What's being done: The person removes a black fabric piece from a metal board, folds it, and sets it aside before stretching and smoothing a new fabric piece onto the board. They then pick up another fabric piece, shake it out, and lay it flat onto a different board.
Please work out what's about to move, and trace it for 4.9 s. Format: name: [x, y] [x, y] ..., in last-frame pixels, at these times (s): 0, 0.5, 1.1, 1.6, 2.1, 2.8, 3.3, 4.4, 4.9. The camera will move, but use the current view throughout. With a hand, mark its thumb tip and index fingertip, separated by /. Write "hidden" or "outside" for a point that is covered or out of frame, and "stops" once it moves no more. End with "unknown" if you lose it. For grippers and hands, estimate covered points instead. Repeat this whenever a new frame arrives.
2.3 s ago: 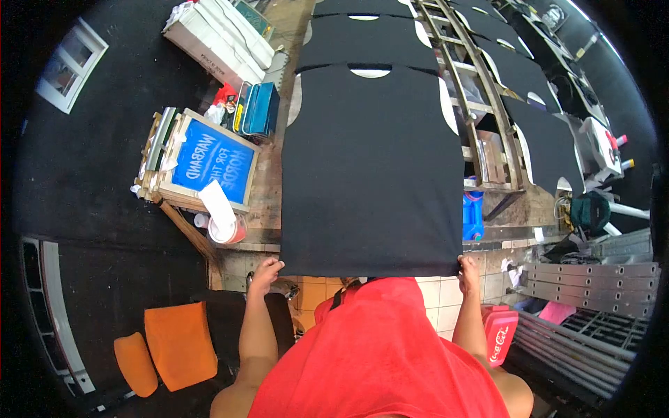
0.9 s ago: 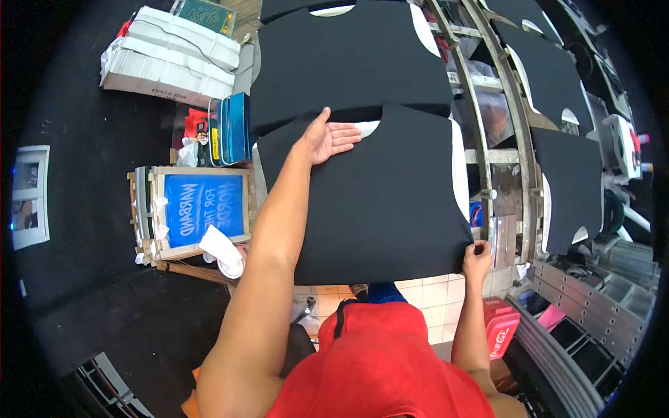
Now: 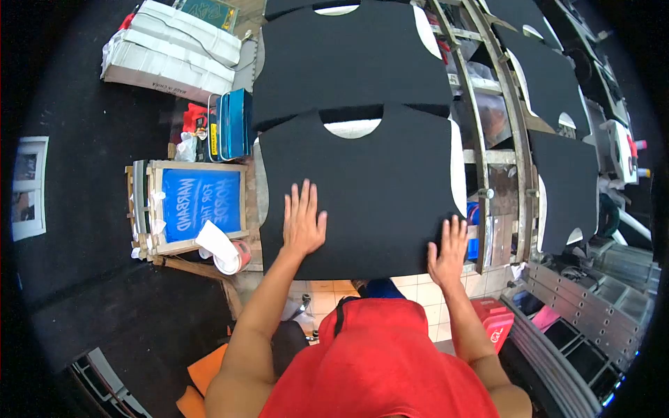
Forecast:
left hand: [322, 212]/[313, 184] [308, 232]/[295, 208] [401, 215]/[409, 185] [463, 256]/[473, 228] [368, 289]/[371, 273] [484, 313]/[485, 302] [550, 291]/[548, 289] [601, 182]/[596, 181] [593, 112]/[589, 113]
right hand: [435, 242]/[449, 219] [359, 151]/[376, 123] [464, 251]/[477, 236] [427, 357]/[436, 348] [425, 357]/[424, 355] [480, 370]/[475, 371] [543, 306]/[542, 302] [628, 163]/[627, 163] [618, 103]/[617, 102]

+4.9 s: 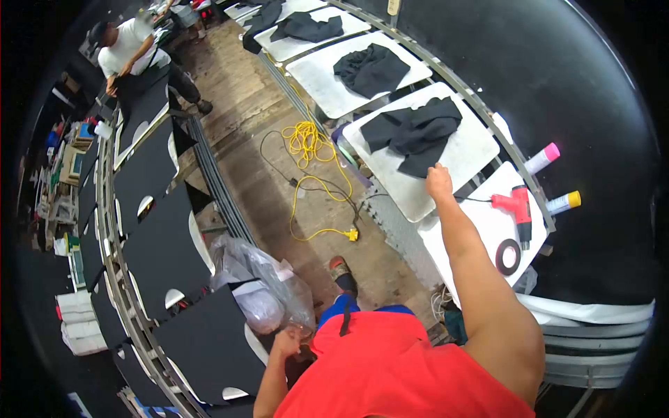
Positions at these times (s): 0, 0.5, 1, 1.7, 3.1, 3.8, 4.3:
black fabric shirt panel: [415, 133] [417, 131] [427, 176] [521, 128] [425, 179] [423, 157] [391, 197]
left hand: [300, 330]/[299, 330] [351, 225]/[353, 217] [429, 140]/[430, 125] [421, 171]/[433, 139] [349, 220]/[348, 221] [417, 200]/[408, 196] [351, 217]/[357, 216]
right hand: [431, 173]/[430, 168] [431, 170]/[428, 166] [507, 137]/[504, 120] [630, 184]/[614, 161] [487, 204]/[485, 204] [452, 195]/[444, 186] [393, 243]/[388, 228]

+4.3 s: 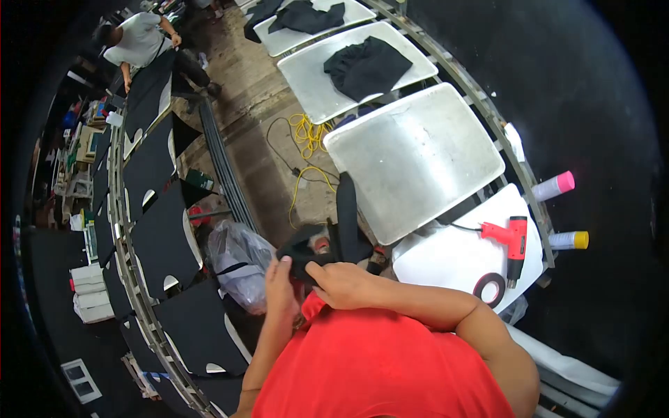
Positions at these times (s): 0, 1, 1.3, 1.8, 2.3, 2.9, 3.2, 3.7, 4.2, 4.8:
black fabric shirt panel: [332, 238] [267, 247] [252, 230] [230, 179] [263, 224] [285, 203] [324, 246] [320, 235] [225, 78] [347, 72]
black fabric shirt panel: [366, 67] [369, 66] [346, 38] [364, 49] stops
left hand: [287, 255]/[297, 253] [255, 270]/[250, 266] [239, 241]/[237, 240] [197, 189]/[193, 175] [265, 236]/[254, 214] [188, 209]/[201, 203] [256, 266]/[259, 271] [217, 250]/[219, 250] [51, 140]/[51, 125] [134, 174]/[130, 160]
right hand: [321, 288]/[319, 272] [361, 75]/[374, 76] [330, 25]/[330, 24] [281, 204]/[281, 194] [280, 225]/[270, 215] [390, 141]/[372, 145] [403, 216]/[380, 223] [416, 186]/[428, 194] unknown

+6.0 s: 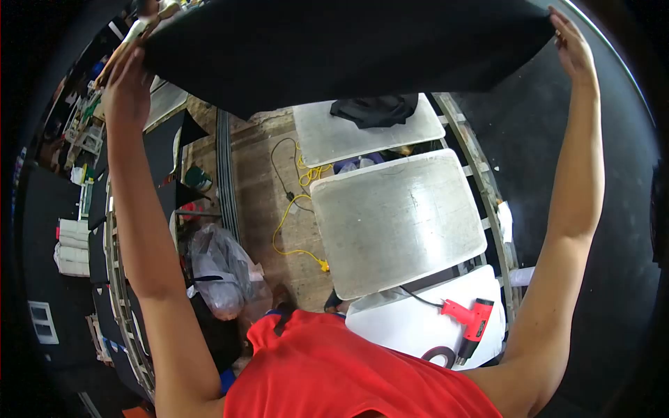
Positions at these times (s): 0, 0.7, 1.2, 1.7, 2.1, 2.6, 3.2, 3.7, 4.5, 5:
black fabric shirt panel: [350, 50] [379, 160] [387, 174] [388, 193] [390, 197] [391, 212] [396, 221] [398, 225] [400, 234] [401, 237]
left hand: [140, 50]/[143, 38] [293, 218]/[293, 213] [304, 257]/[297, 245] [315, 284]/[309, 278] [314, 286]/[311, 289] [313, 304]/[310, 308] [318, 316]/[314, 320] [322, 324]/[317, 327] [324, 334]/[319, 337] [325, 337]/[318, 340]
right hand: [553, 19]/[549, 10] [490, 175]/[492, 168] [499, 203]/[497, 196] [491, 229]/[493, 226] [502, 228]/[502, 226] [507, 241]/[508, 237] [508, 254]/[509, 251] [510, 261]/[511, 257] [511, 269]/[512, 266] [511, 273]/[512, 268]

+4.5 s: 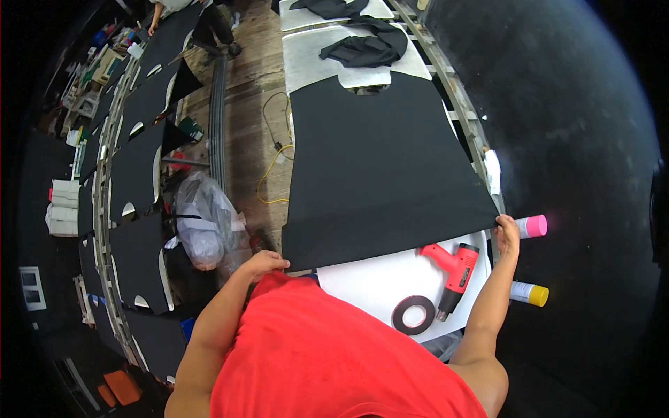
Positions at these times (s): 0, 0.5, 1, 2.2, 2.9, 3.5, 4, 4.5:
black fabric shirt panel: [380, 170] [381, 174] [381, 177] [381, 183] [381, 182] [381, 182] [377, 179] [374, 183]
left hand: [289, 261]/[283, 265] [289, 266]/[282, 270] [291, 272]/[285, 275] [290, 281]/[285, 284] [277, 249]/[275, 249] [298, 166]/[290, 154] [288, 169]/[285, 171] [333, 109]/[335, 110]
right hand: [498, 215]/[500, 212] [498, 219]/[499, 215] [498, 222]/[500, 220] [498, 232]/[499, 229] [503, 226]/[506, 224] [466, 243]/[468, 238] [459, 153]/[463, 145] [460, 151]/[463, 150]

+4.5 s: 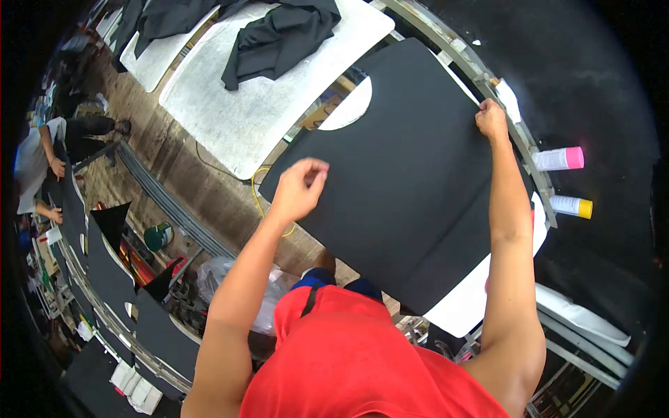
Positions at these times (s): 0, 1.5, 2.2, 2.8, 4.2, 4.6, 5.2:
black fabric shirt panel: [397, 183] [400, 172] [393, 169] [390, 167] [389, 159] stops
left hand: [324, 171]/[325, 166] [336, 90]/[360, 94] [339, 90]/[361, 94] [345, 89]/[363, 95] [363, 197]/[364, 165] [342, 228]/[348, 201] [235, 311]/[231, 298]
right hand: [482, 110]/[483, 105] [488, 113]/[483, 108] [507, 149]/[501, 152] [472, 226]/[466, 220] [485, 121]/[503, 115] [376, 246]/[386, 213] [324, 292]/[326, 269]

